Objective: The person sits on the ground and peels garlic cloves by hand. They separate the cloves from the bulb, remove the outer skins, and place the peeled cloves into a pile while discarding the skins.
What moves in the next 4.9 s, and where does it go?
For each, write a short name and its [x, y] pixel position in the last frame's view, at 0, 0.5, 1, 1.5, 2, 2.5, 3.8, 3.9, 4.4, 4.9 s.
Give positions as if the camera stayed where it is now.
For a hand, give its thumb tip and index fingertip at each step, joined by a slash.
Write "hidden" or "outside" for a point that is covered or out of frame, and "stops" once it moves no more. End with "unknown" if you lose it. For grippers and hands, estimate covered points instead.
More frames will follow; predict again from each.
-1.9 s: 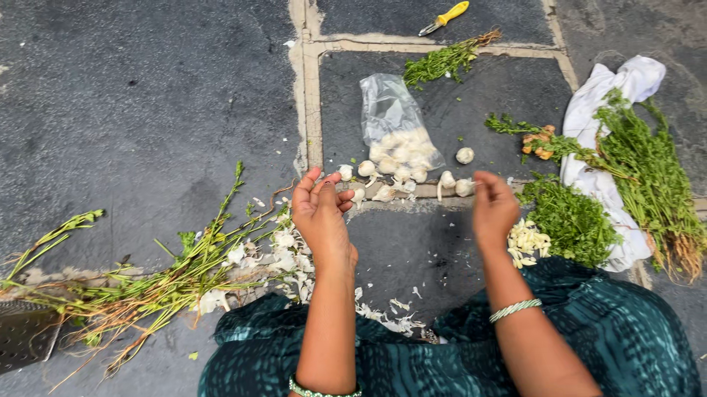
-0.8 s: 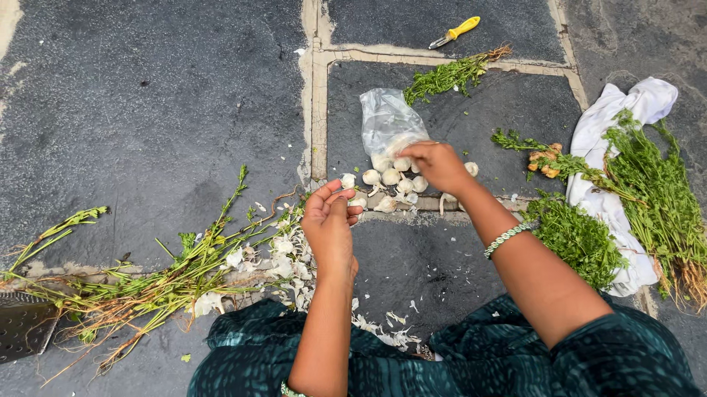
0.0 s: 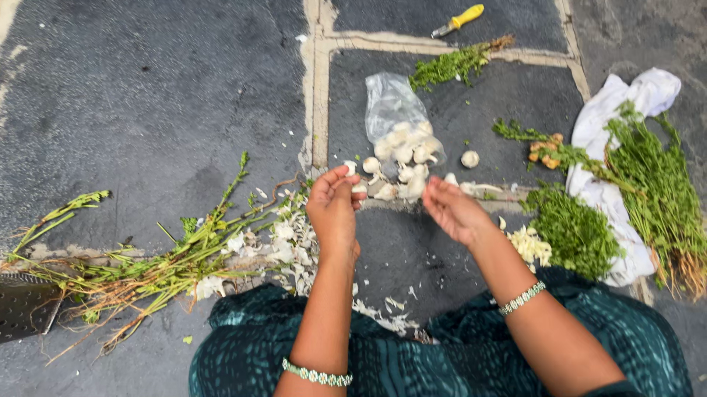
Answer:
white garlic bulb: [415, 186] [426, 250] [435, 273] [430, 258] [426, 244] hidden hidden hidden hidden [421, 231]
left hand: [346, 182]/[347, 170] [344, 186]/[345, 173] [404, 199]/[394, 182] [496, 271]/[499, 245] [427, 199]/[433, 184] [502, 258]/[498, 214] [477, 182]/[447, 137] [486, 212]/[458, 163] [427, 174]/[395, 147] [378, 205]/[376, 196]
right hand: [431, 190]/[430, 183] [439, 249]/[439, 242] [430, 223]/[434, 206] [420, 264]/[430, 245] [421, 249]/[425, 239] [376, 238]/[395, 191] [366, 212]/[368, 164] [375, 229]/[374, 181] [395, 212]/[399, 174] [417, 241]/[441, 214]

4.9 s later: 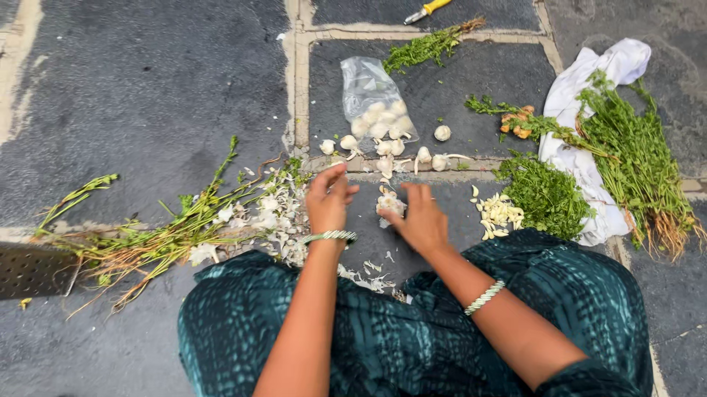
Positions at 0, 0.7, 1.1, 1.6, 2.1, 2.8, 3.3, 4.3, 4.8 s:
left hand: [343, 181]/[342, 173] [330, 186]/[335, 178] [332, 189]/[334, 178] [331, 191]/[336, 181] [333, 193]/[327, 176] [328, 188]/[328, 178] [316, 179]/[320, 179] [328, 180]/[349, 166] [321, 223]/[338, 196]
right hand: [386, 214]/[407, 188] [403, 200]/[398, 191] [395, 215]/[403, 190] [373, 207]/[377, 202] [412, 193]/[408, 187] [414, 226]/[413, 221] [377, 208]/[377, 202] [430, 231]/[435, 225] [322, 171]/[315, 148]

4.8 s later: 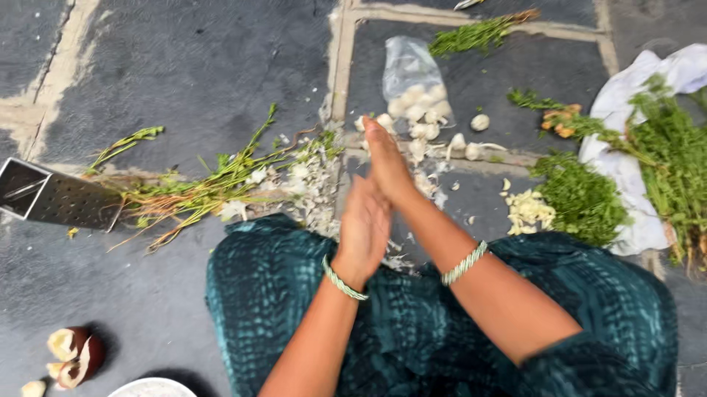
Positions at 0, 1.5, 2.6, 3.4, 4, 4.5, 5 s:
small garlic clove: hidden hidden hidden hidden [451, 206] [450, 198] [442, 194]
left hand: [361, 183]/[379, 163] [409, 174]/[412, 161] [401, 166]/[403, 194] [385, 167]/[392, 185] [428, 179]/[427, 184] [446, 200]/[448, 199] [439, 197]/[442, 197]
right hand: [367, 136]/[363, 117] [470, 213]/[475, 208] [472, 209]/[464, 208] [454, 203]/[453, 202] [455, 204]/[464, 205] [463, 198]/[460, 193] [450, 199]/[446, 190]

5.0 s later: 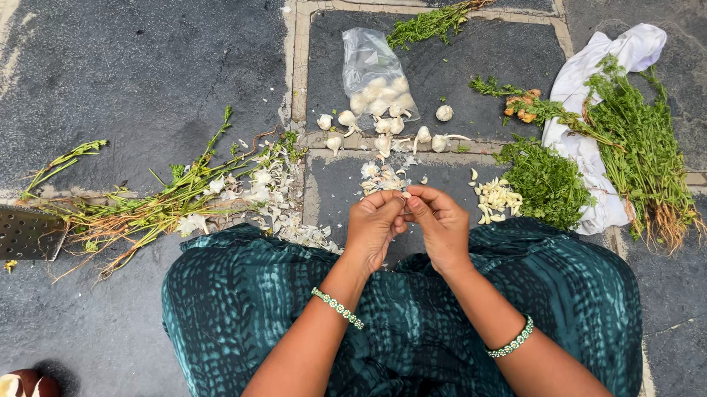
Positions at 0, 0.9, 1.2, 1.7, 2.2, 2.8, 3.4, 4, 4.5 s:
small garlic clove: [405, 195] [414, 195] [412, 198] [413, 202] [417, 199] [418, 200] [418, 208] [417, 197] [414, 198]
left hand: [402, 199]/[405, 198] [413, 204]/[411, 198] [408, 202]/[409, 199] [410, 207]/[408, 207] [416, 206]/[410, 201] [417, 209]/[411, 203] [416, 210]/[409, 206] [417, 205]/[411, 199] [410, 206]/[405, 203]
right hand: [413, 200]/[409, 190] [425, 199]/[416, 195] [419, 202]/[413, 196] [418, 206]/[410, 205] [424, 205]/[424, 195] [422, 206]/[425, 197] [427, 204]/[419, 201] [426, 198]/[424, 194] [424, 200]/[419, 195]

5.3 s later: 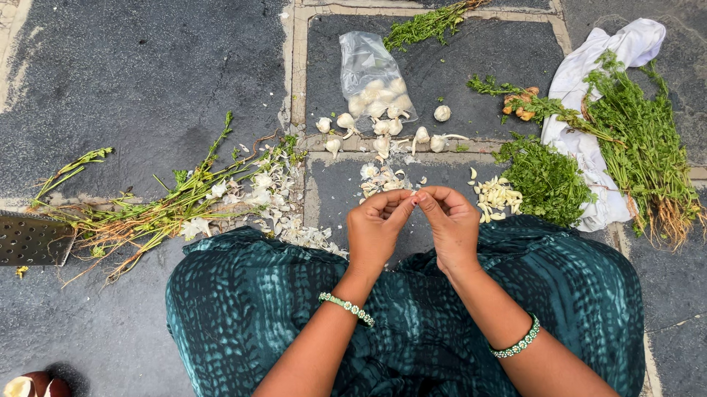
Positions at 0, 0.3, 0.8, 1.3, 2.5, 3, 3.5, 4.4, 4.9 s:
small garlic clove: [414, 193] [415, 195] [411, 198] [377, 184] hidden hidden hidden hidden hidden
garlic clove with papery skin: hidden hidden hidden hidden hidden hidden [340, 169] [402, 203] [383, 184]
left hand: [412, 199]/[411, 192] [410, 198]/[413, 192] [405, 194]/[405, 193] [378, 183]/[385, 181] [345, 180]/[329, 166] [323, 164]/[328, 162] [337, 166]/[344, 164] [398, 210]/[397, 203] [382, 199]/[377, 178]
right hand: [422, 196]/[420, 194] [422, 196]/[416, 196] [419, 193]/[411, 197] [412, 248]/[409, 250] [435, 186]/[432, 176] [364, 206]/[358, 198] [407, 197]/[405, 183] [412, 205]/[407, 200] [411, 227]/[414, 222]

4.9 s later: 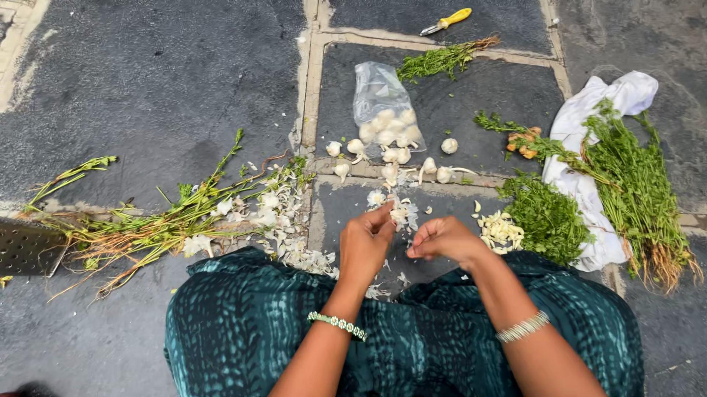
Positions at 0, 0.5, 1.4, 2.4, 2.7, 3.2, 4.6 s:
garlic clove with papery skin: [392, 210] [400, 217] [413, 230] [405, 216] stops
left hand: [391, 224]/[386, 203] [394, 225]/[391, 218] [411, 238]/[408, 236] [404, 224]/[400, 207] stops
right hand: [415, 252]/[418, 248] [417, 262]/[423, 245] [421, 227]/[414, 223] [417, 224]/[414, 215] stops

